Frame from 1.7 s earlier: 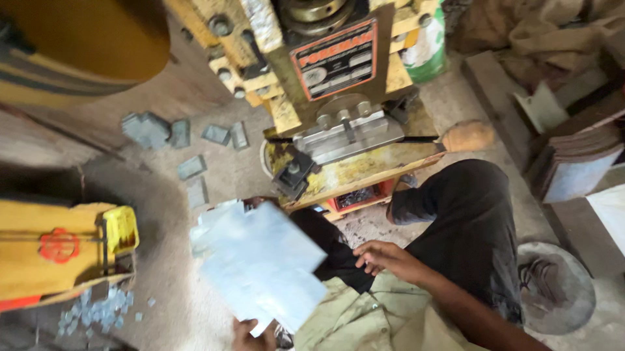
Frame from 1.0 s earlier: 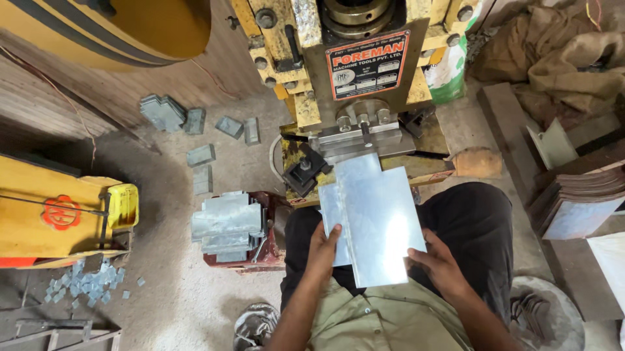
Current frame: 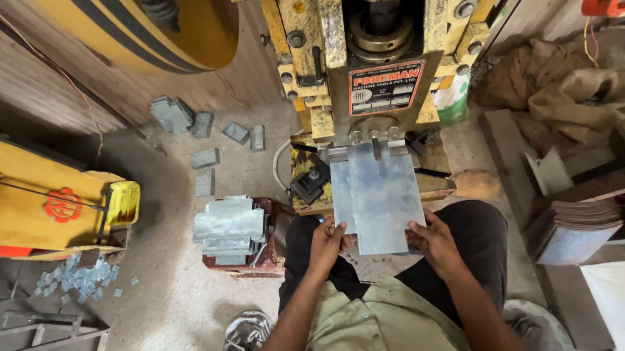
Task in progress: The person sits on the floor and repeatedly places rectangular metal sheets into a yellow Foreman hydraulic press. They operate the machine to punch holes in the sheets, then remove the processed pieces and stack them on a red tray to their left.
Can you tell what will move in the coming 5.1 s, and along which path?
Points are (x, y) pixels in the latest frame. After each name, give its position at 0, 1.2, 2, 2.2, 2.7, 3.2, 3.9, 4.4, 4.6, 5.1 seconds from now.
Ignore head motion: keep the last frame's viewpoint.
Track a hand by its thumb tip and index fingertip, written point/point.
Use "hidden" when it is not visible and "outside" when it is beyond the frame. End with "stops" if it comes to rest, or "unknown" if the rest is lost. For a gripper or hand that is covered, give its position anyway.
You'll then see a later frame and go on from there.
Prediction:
notched galvanized metal sheet: (377, 195) (374, 176) (394, 191) (373, 195) (373, 175) (372, 182) (373, 180) (381, 182) (391, 159) (378, 180)
left hand: (343, 223)/(348, 222) (312, 204)/(338, 200) (355, 228)/(389, 224) (366, 226)/(360, 209) (340, 207)/(346, 212) (331, 207)/(342, 210) (319, 203)/(343, 203) (337, 210)/(352, 205) (364, 204)/(366, 190) (349, 220)/(345, 211)
right hand: (412, 223)/(408, 212) (452, 196)/(427, 187) (413, 229)/(405, 222) (396, 299)/(385, 303) (421, 201)/(416, 188) (435, 193)/(412, 192) (439, 187)/(413, 190) (415, 179)/(409, 178) (413, 180)/(419, 167) (387, 223)/(383, 222)

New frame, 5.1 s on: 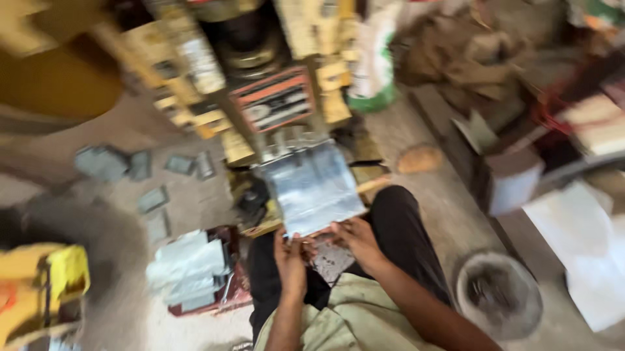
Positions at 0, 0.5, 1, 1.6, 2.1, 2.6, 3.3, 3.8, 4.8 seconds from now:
notched galvanized metal sheet: (311, 188) (308, 186) (308, 182) (305, 172) (334, 220) (312, 186) (307, 166) (316, 173) (298, 269)
left hand: (296, 235)/(292, 226) (289, 223)/(286, 211) (302, 235)/(309, 226) (311, 213)/(316, 206) (323, 243)/(331, 246) (292, 233)/(278, 210) (285, 204)/(268, 190) (296, 203)/(266, 185) (271, 308)/(263, 307)
right hand: (334, 226)/(331, 225) (325, 211)/(322, 212) (327, 207)/(325, 207) (337, 216)/(334, 210) (384, 187)/(356, 191) (340, 201)/(351, 173) (333, 182)/(343, 155) (330, 182)/(343, 155) (308, 280)/(304, 260)

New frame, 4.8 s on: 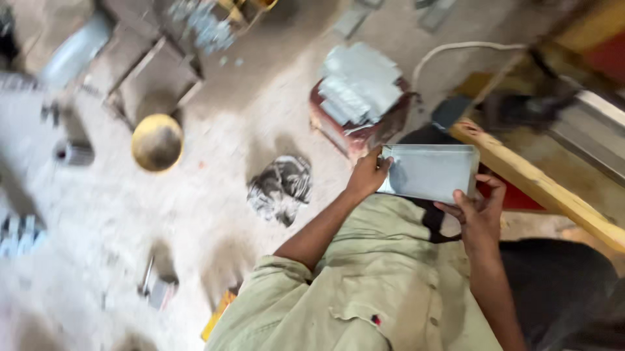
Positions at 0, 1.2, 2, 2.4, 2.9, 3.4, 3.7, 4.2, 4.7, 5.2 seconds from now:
notched galvanized metal sheet: (428, 173) (246, 193) (246, 193) (246, 193) (246, 193) hidden hidden hidden hidden hidden
notched galvanized metal sheet: hidden hidden (380, 60) (363, 76) (442, 95) (523, 223) (542, 176) (571, 152) (575, 152) (584, 147)
left hand: (387, 166)/(380, 157) (327, 153)/(321, 150) (401, 104)/(412, 87) (344, 81)/(337, 89) (405, 97)/(411, 84) (518, 192)/(535, 200) (529, 157)/(527, 150) (526, 143)/(524, 136) (525, 136)/(532, 132) (526, 111)/(546, 124)
right hand: (456, 197)/(472, 184) (430, 189)/(424, 185) (468, 210)/(460, 207) (460, 204)/(452, 201) (495, 193)/(471, 189) (573, 241)/(608, 225) (547, 220)/(553, 212) (606, 213)/outside outside outside

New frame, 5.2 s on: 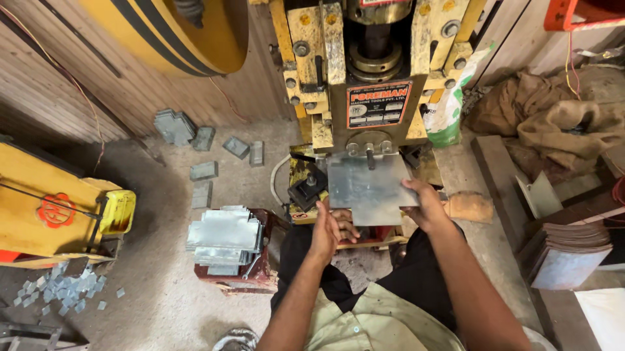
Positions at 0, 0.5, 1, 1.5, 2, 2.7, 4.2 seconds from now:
left hand: (317, 204)/(339, 195) (354, 218)/(351, 215) (335, 215)/(342, 211) (316, 209)/(340, 210) (330, 207)/(351, 205) (341, 212)/(339, 200) (343, 209)/(328, 186)
right hand: (412, 177)/(403, 178) (430, 244)/(426, 243) (410, 216)/(414, 196) (430, 199)/(407, 192) (409, 182)/(405, 178) (380, 213)/(377, 214) (387, 205)/(409, 177)

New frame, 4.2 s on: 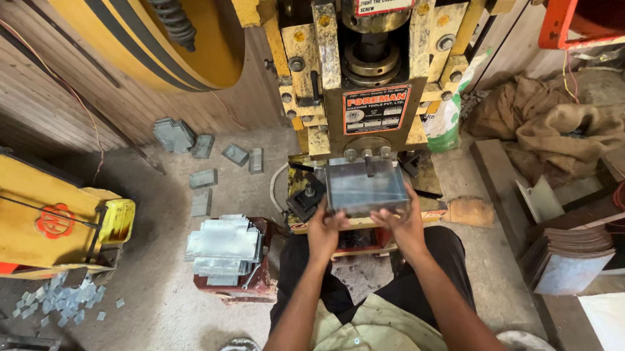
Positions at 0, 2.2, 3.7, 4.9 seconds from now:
notched galvanized metal sheet: (365, 185) outside hidden hidden
notched galvanized metal sheet: hidden (208, 259) (222, 243) (370, 200)
left hand: (341, 218)/(326, 195) outside (225, 251)/(227, 251) (334, 221)/(342, 221)
right hand: (385, 213)/(406, 185) (292, 316)/(286, 313) (377, 264)/(371, 263) (405, 214)/(411, 195)

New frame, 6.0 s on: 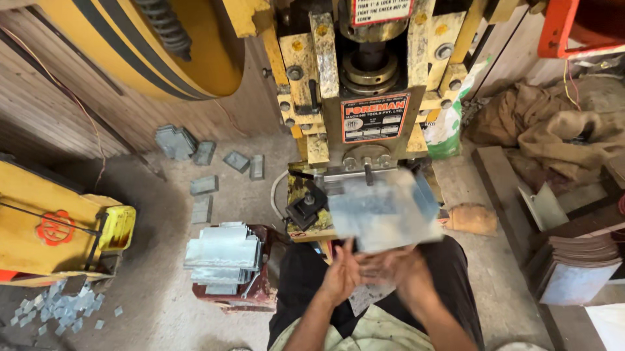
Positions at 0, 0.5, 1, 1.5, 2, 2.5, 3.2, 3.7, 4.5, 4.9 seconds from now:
notched galvanized metal sheet: (386, 211) (370, 213) (367, 210) (374, 192) (393, 198) (378, 204) (371, 198) (377, 194) (372, 198) (368, 189)
left hand: (340, 245)/(355, 227) (333, 235)/(336, 241) (331, 234)/(338, 230) (314, 229)/(343, 232) (355, 233)/(366, 227) (361, 237)/(355, 226) (349, 240)/(355, 240) (376, 208)/(384, 214) (353, 230)/(334, 207) (343, 216)/(329, 194)
right hand: (393, 261)/(385, 253) (414, 234)/(417, 216) (412, 221)/(410, 215) (434, 195)/(411, 200) (428, 214)/(431, 211) (390, 237)/(388, 231) (381, 229)/(378, 231) (406, 231)/(390, 233) (392, 222)/(413, 198) (389, 212)/(405, 185)

